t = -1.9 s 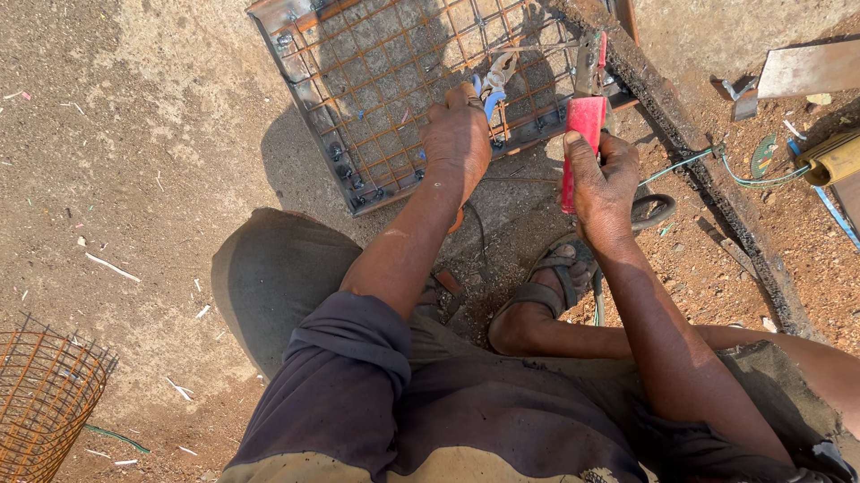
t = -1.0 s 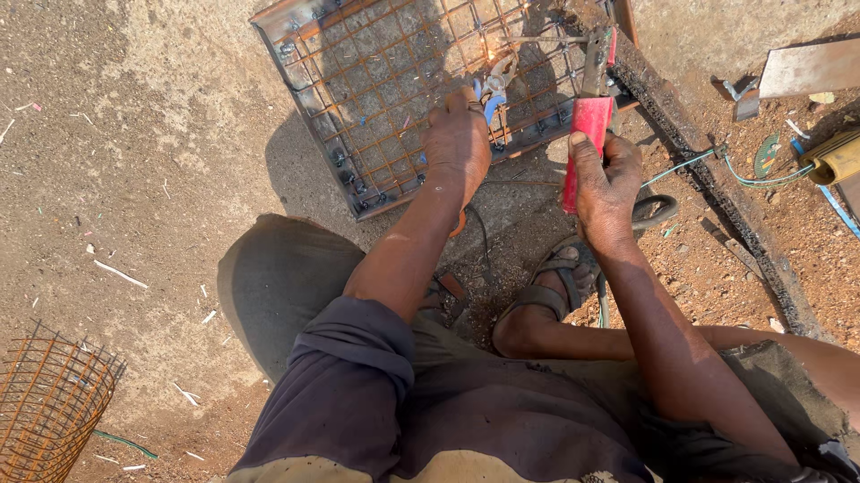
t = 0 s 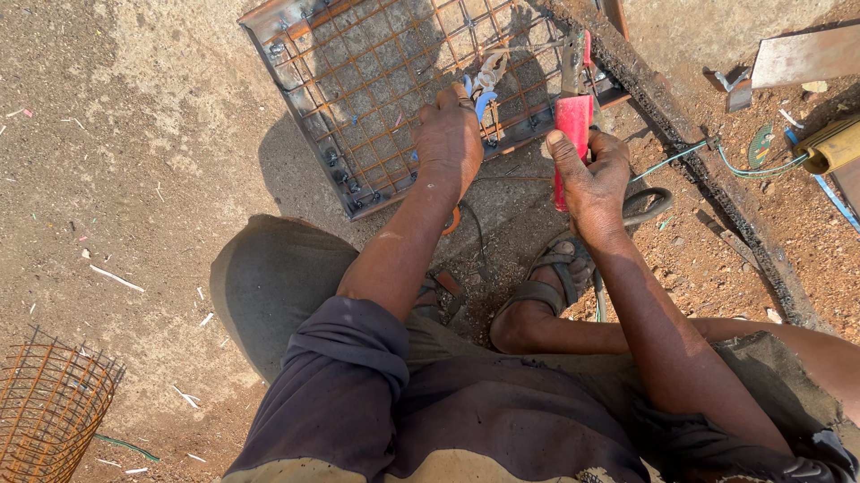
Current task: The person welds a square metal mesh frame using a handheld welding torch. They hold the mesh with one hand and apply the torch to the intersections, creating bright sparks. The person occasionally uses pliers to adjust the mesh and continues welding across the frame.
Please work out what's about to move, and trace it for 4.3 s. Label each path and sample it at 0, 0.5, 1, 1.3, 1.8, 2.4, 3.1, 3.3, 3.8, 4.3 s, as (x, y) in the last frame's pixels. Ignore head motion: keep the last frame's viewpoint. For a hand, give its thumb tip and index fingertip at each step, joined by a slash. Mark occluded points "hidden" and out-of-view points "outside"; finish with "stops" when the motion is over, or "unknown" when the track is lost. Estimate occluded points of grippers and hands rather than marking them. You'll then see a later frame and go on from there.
blue-handled pliers: (482, 86) (482, 86) (483, 82) (466, 85) (328, 103) (429, 147) (474, 113) (438, 119) (474, 97) (473, 105)
red-handled welding electrode holder: (572, 118) (572, 114) (629, 97) (645, 90) (696, 74) (859, 81) outside outside outside (809, 107)
left hand: (463, 143)/(449, 93) (462, 141)/(450, 106) (463, 138)/(449, 92) (452, 118)/(444, 93) (344, 130)/(318, 115) (415, 179)/(413, 160) (449, 141)/(454, 113) (415, 140)/(421, 125) (455, 114)/(457, 90) (453, 134)/(449, 103)
right hand: (553, 137)/(558, 155) (556, 137)/(559, 155) (610, 117)/(610, 132) (626, 112)/(622, 129) (680, 96)/(663, 115) outside/(792, 109) outside/(848, 137) outside/(853, 136) outside/(836, 143) (799, 127)/(767, 135)

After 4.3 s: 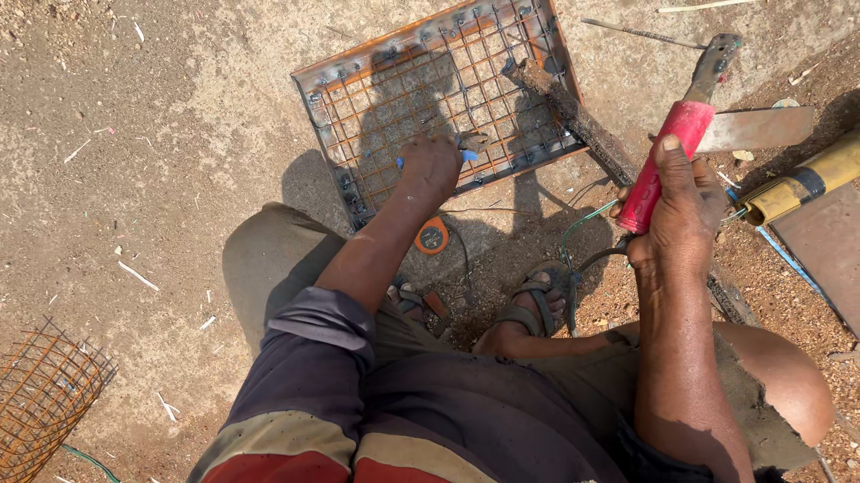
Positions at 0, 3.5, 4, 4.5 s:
red-handled welding electrode holder: (685, 127) hidden hidden outside

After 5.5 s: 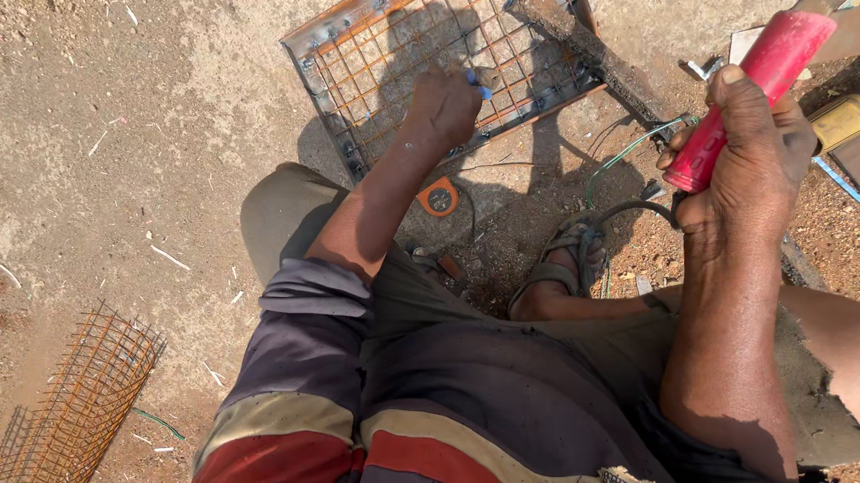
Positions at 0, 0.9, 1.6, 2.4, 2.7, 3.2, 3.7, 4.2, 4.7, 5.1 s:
red-handled welding electrode holder: (779, 56) (549, 97) (547, 103) (550, 101) (550, 102) (553, 103) (555, 102) (558, 105) (564, 99) (556, 105)
left hand: (462, 111)/(467, 103) (464, 127)/(454, 124) (456, 137)/(446, 120) (458, 136)/(447, 123) stops
right hand: (733, 81)/(737, 80) (526, 124)/(557, 118) (523, 126)/(550, 132) (531, 116)/(540, 140) (531, 116)/(540, 142) (532, 117)/(542, 142) (536, 115)/(544, 140) (538, 123)/(549, 144) (543, 112)/(552, 139) (534, 123)/(551, 145)

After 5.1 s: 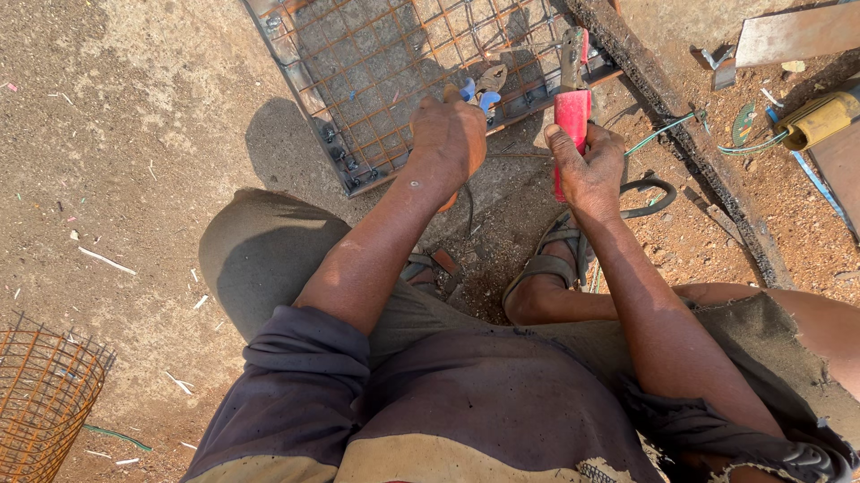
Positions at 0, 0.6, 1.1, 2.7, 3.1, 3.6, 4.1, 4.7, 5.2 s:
blue-handled pliers: (480, 94) (481, 93) (481, 91) (457, 134) (456, 97) (464, 92) (455, 124) (457, 130) (477, 123)
red-handled welding electrode holder: (571, 111) (569, 110) (570, 106) (598, 87) (709, 34) (734, 47) (635, 61) (570, 89) (590, 83)
left hand: (463, 137)/(450, 122) (463, 140)/(448, 124) (462, 140)/(449, 123) (442, 160)/(439, 151) (448, 137)/(444, 100) (443, 146)/(452, 103) (440, 161)/(436, 149) (439, 167)/(439, 152) (452, 158)/(452, 149)
right hand: (549, 133)/(563, 152) (544, 130)/(563, 144) (545, 127)/(566, 141) (569, 78)/(566, 95) (679, 42)/(664, 63) (702, 64)/(686, 81) (610, 82)/(610, 99) (549, 116)/(572, 114) (564, 111)/(588, 113)

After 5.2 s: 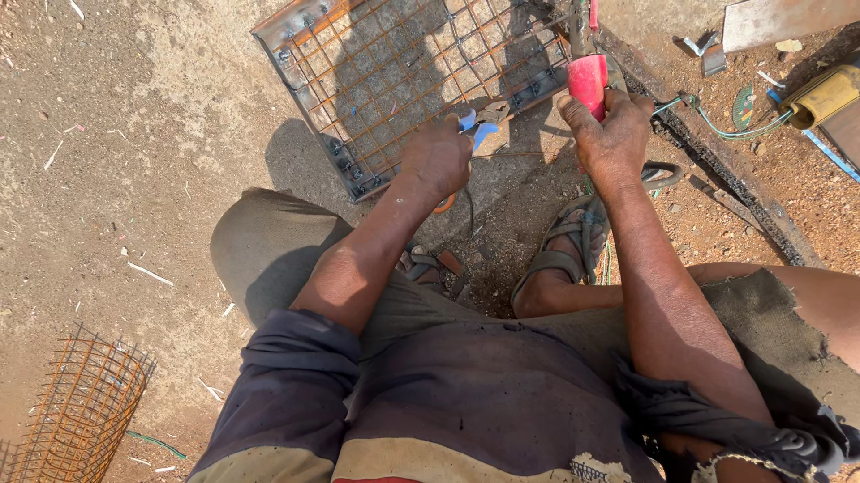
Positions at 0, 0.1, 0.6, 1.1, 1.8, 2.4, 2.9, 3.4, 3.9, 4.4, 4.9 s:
blue-handled pliers: (478, 125) (474, 126) (471, 121) (475, 106) (474, 129) (462, 124) (464, 97) (467, 101) (465, 100) (466, 107) (470, 98)
red-handled welding electrode holder: (587, 76) (584, 73) (577, 80) (590, 73) (578, 95) (576, 101) (571, 135) (580, 141) (594, 143) (556, 161) (590, 137)
left hand: (456, 161)/(456, 152) (457, 161)/(454, 152) (457, 158)/(455, 150) (461, 151)/(458, 141) (455, 172)/(450, 157) (453, 165)/(446, 154) (448, 125)/(442, 126) (450, 131)/(441, 131) (451, 128)/(442, 123) (450, 124)/(444, 118) (452, 111)/(442, 108)
right hand: (563, 106)/(589, 107) (563, 105)/(589, 106) (554, 112)/(583, 116) (565, 101)/(592, 98) (559, 119)/(577, 119) (551, 119)/(581, 140) (555, 152)/(581, 169) (561, 160)/(589, 176) (577, 149)/(591, 167) (553, 185)/(583, 155) (569, 148)/(588, 172)

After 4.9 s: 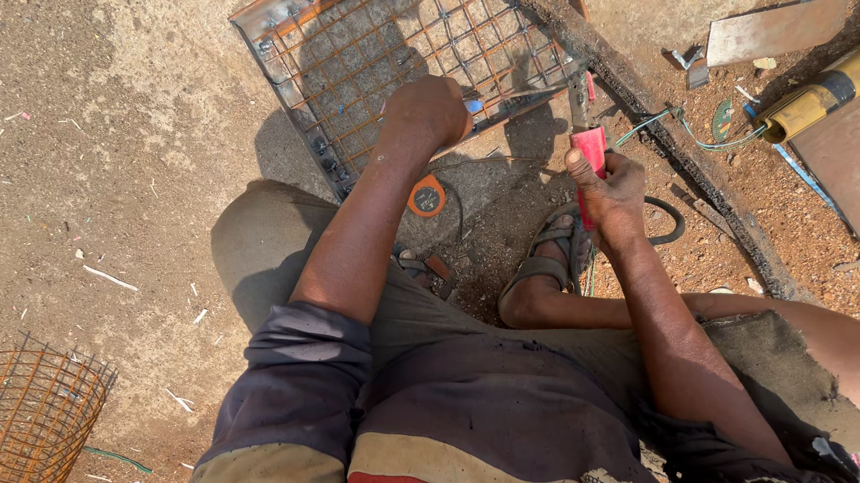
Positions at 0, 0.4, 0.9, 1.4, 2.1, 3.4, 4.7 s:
red-handled welding electrode holder: (589, 148) (571, 151) (568, 149) (564, 154) (573, 150) (579, 148) (603, 136)
right hand: (570, 158)/(584, 181) (549, 169)/(588, 194) (545, 167)/(581, 194) (538, 173)/(577, 178) (550, 164)/(580, 188) (554, 160)/(588, 179) (577, 145)/(597, 174)

